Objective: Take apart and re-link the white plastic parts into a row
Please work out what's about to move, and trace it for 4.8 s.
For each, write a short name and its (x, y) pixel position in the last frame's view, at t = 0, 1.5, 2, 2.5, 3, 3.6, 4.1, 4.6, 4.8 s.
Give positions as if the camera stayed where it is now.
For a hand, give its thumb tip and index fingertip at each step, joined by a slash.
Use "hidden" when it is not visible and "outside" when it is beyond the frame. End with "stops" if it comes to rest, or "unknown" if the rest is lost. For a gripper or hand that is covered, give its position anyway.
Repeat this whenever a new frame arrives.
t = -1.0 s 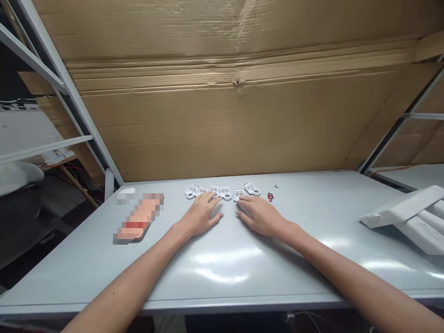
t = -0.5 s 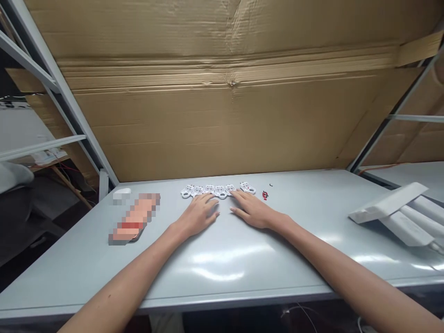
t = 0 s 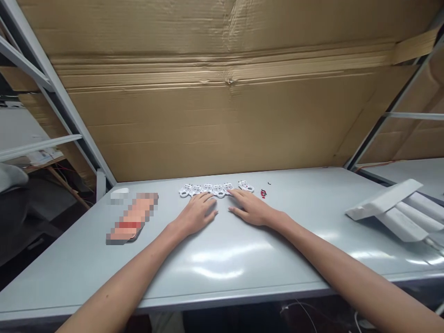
white plastic ring part: (246, 187) (245, 187) (246, 184) (227, 206) (228, 208) stops
left hand: (216, 211)/(218, 205) (215, 211)/(217, 206) (218, 212)/(222, 214) (216, 207)/(219, 198) (216, 208)/(223, 205) (229, 216)/(222, 208) (229, 216)/(226, 206) stops
right hand: (229, 209)/(224, 192) (246, 193)/(243, 183) (244, 191)/(241, 178) (231, 214)/(221, 199) (238, 204)/(233, 200) (232, 208)/(228, 212) (232, 203)/(228, 209) (236, 196)/(236, 204) (242, 193)/(238, 198)

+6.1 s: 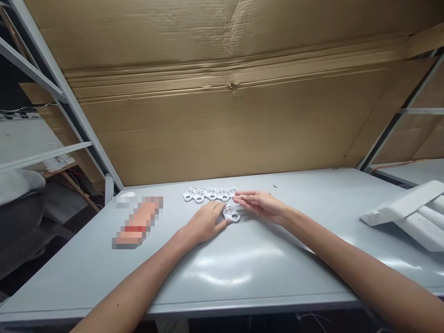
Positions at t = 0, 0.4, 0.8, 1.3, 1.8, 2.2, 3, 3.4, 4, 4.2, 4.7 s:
white plastic ring part: (232, 214) (232, 214) (232, 215) (231, 214) (231, 215) (252, 192) (246, 191) stops
left hand: (232, 220)/(230, 213) (232, 220)/(229, 214) (231, 220)/(229, 212) (230, 220)/(229, 212) (227, 221)/(228, 214) (226, 221)/(227, 215) (225, 220)/(226, 214) (222, 216)/(224, 211) (208, 204)/(207, 197) (221, 213)/(217, 202) (223, 214)/(218, 204)
right hand: (240, 198)/(236, 194) (246, 196)/(240, 189) (266, 188)/(256, 183) (263, 189)/(255, 187) (233, 224)/(222, 211) (250, 194)/(245, 186) (243, 205)/(240, 196) (243, 206)/(238, 200) stops

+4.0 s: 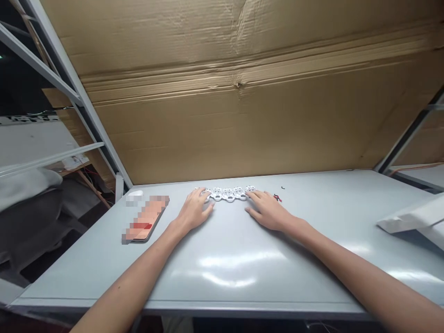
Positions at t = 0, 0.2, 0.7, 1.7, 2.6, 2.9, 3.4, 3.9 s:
left hand: (213, 203)/(213, 196) (226, 212)/(223, 201) (229, 214)/(223, 204) (228, 216)/(224, 205) (203, 190)/(204, 189) (209, 196)/(205, 186) (214, 201)/(205, 190) (229, 220)/(227, 209)
right hand: (248, 207)/(244, 201) (247, 206)/(243, 200) (247, 206)/(243, 200) (247, 208)/(242, 201) (247, 209)/(242, 199) (245, 208)/(240, 199) (238, 215)/(236, 202) (237, 225)/(232, 212)

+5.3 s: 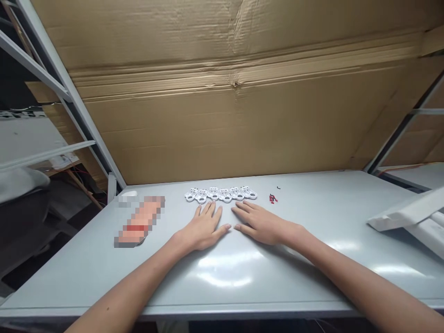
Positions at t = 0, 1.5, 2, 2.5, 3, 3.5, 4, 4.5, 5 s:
white plastic ring part: (191, 195) (191, 195) (190, 193) (220, 212) (222, 217) (222, 214) stops
small red pin: hidden hidden (269, 194) (270, 191) (249, 193) (240, 199) (238, 203) (238, 209) (238, 208)
left hand: (230, 226)/(222, 208) (190, 201)/(194, 186) (194, 192)/(193, 180) (226, 217)/(230, 203) (229, 230)/(230, 207) (225, 222)/(226, 207) stops
right hand: (233, 227)/(230, 215) (263, 189)/(258, 189) (272, 196)/(272, 201) (273, 193)/(271, 196) (249, 184)/(249, 190) (243, 194)/(240, 195) (239, 209)/(235, 200) (243, 207)/(233, 203) (239, 211)/(236, 215)

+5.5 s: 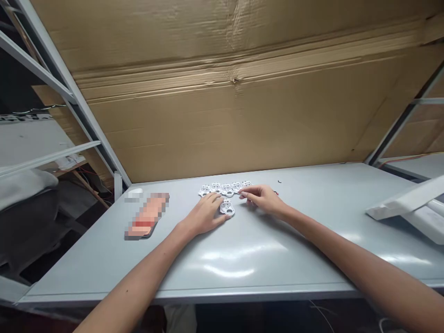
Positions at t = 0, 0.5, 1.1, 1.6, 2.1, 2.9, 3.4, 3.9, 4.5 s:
white plastic ring part: (227, 208) (228, 208) (230, 210) stops
small red pin: (241, 196) (242, 195) (240, 199) (242, 199) (240, 202) (238, 203) (234, 207) hidden hidden
left hand: (230, 217)/(227, 204) (230, 216)/(229, 205) (233, 219)/(231, 205) (232, 220)/(232, 208) (232, 219)/(232, 207) (231, 218)/(233, 205) (233, 219)/(233, 210) (232, 219)/(233, 209) (162, 201)/(161, 195)
right hand: (241, 194)/(237, 196) (242, 193)/(240, 194) (238, 200)/(239, 200) (241, 198)/(241, 199) (241, 201)/(239, 203) (240, 201)/(235, 204) (236, 208)/(234, 212) (241, 212)/(235, 216) (242, 215)/(233, 217)

